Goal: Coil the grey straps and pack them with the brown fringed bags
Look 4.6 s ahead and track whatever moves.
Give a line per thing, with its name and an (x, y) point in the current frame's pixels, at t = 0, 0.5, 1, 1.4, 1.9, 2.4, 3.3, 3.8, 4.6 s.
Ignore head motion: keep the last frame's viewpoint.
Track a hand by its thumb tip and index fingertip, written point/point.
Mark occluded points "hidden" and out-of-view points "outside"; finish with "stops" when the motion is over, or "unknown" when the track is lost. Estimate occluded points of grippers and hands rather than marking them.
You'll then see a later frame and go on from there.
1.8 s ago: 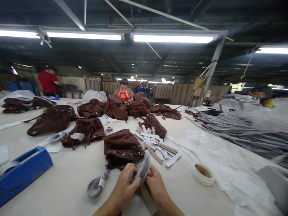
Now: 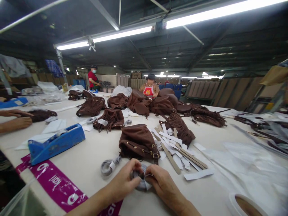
coiled grey strap: (142, 179) (146, 177) (145, 176) (143, 174) (143, 175) (142, 175) (144, 175) (145, 170) (151, 168)
white and brown paper strip: (143, 184) (149, 184) (148, 183) (147, 180) (145, 181) (145, 182) (145, 182) (146, 176) (154, 171)
left hand: (137, 182)/(142, 174) (141, 171)/(144, 176) (146, 168)/(143, 174) (142, 187)/(145, 176) (143, 185)/(142, 180) (141, 183)/(143, 180) (140, 180)/(141, 178) (137, 177)/(145, 173) (148, 172)/(153, 170)
right hand: (148, 177)/(147, 179) (150, 177)/(149, 174) (149, 176)/(147, 174) (148, 173)/(148, 177) (147, 176)/(146, 177) (146, 174)/(146, 177) (145, 175)/(142, 177) (150, 170)/(148, 176) (156, 165)/(156, 173)

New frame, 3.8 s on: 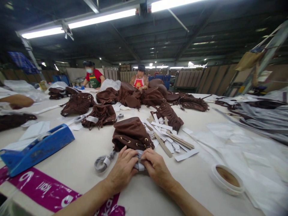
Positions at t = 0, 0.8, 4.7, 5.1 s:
coiled grey strap: (139, 161) (145, 157) (154, 167) (151, 168)
white and brown paper strip: (141, 166) (148, 160) (156, 178) (154, 177)
left hand: (132, 168)/(140, 163) (142, 162)/(147, 160) (158, 176)/(154, 182) (155, 176)/(151, 181)
right hand: (144, 160)/(142, 166) (149, 154)/(149, 162) outside (162, 184)/(166, 198)

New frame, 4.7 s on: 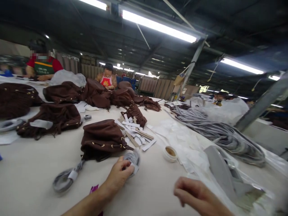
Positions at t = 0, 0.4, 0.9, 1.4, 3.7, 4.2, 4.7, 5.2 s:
brown fringed bag: (103, 140) (103, 140) (103, 140) (103, 140) (105, 141) (106, 139) (111, 121) (99, 140)
coiled grey strap: (132, 161) (130, 162) (131, 163) (132, 164) (128, 184) (126, 151) (124, 127) (17, 168)
coiled grey strap: (65, 180) (65, 180) (65, 180) (65, 180) (65, 180) (65, 180) (95, 158) (133, 153)
white and brown paper strip: (134, 169) (132, 169) (133, 169) (134, 170) (134, 184) (132, 153) (130, 130) (7, 174)
left hand: (135, 167)/(132, 174) (133, 168)/(129, 174) (134, 170)/(130, 175) (135, 168)/(132, 175) (94, 162)/(96, 162) (79, 154)/(92, 144) (103, 103)/(105, 105) (93, 152)/(96, 153)
right hand: (165, 191)/(170, 201) (137, 173)/(141, 183) (137, 173)/(140, 181) (139, 174)/(140, 168) unknown

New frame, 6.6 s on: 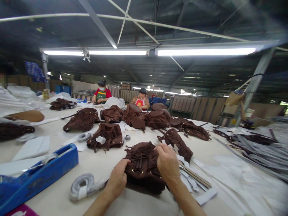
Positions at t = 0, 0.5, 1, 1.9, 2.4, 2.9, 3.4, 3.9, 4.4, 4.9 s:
brown fringed bag: (144, 167) (143, 164) (144, 170) (145, 176) (143, 181) (142, 178) (145, 174) stops
left hand: (123, 177)/(131, 165) (126, 179)/(133, 168) (130, 192)/(132, 197) (144, 200)/(143, 207) (142, 209)/(142, 215) (139, 202)/(139, 209) (135, 191)/(137, 197) (139, 207)/(141, 210) (138, 210)/outside (139, 197)/(152, 192)
right hand: (161, 156)/(155, 152) (139, 168)/(138, 159) (138, 196)/(136, 199) outside unknown

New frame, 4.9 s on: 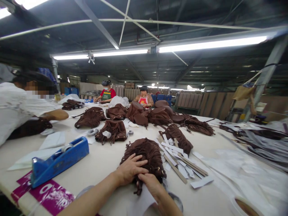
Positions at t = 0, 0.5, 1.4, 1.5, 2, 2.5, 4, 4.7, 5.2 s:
white wrapping sheet: (142, 203) outside (149, 209) (150, 208) (148, 206) (143, 203) (138, 203) (139, 197) (138, 199)
left hand: (139, 178)/(150, 174) (138, 177)/(148, 173) (142, 182)/(140, 183) (139, 183)/(139, 185) (145, 182)/(142, 193) (145, 190)/(136, 206) (139, 191)/(138, 195) (136, 194)/(137, 195) (141, 187)/(135, 192)
right hand: (137, 175)/(137, 182) (137, 183)/(136, 196) (146, 175)/(143, 166) (146, 177)/(144, 168) (145, 188)/(148, 189) (139, 184)/(143, 178) (142, 187)/(137, 191) (140, 184)/(141, 192) (138, 186)/(141, 196)

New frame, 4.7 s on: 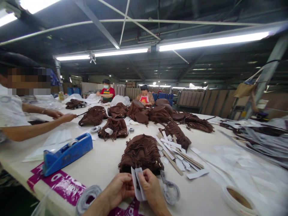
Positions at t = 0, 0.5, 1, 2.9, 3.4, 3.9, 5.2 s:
white wrapping sheet: (139, 183) (137, 184) (134, 183) hidden hidden (132, 180) (133, 182)
left hand: (135, 180)/(136, 181) (140, 175)/(135, 179) (138, 174)/(133, 176) unknown
right hand: (139, 173)/(141, 179) (137, 174)/(140, 182) (135, 179)/(132, 178) unknown

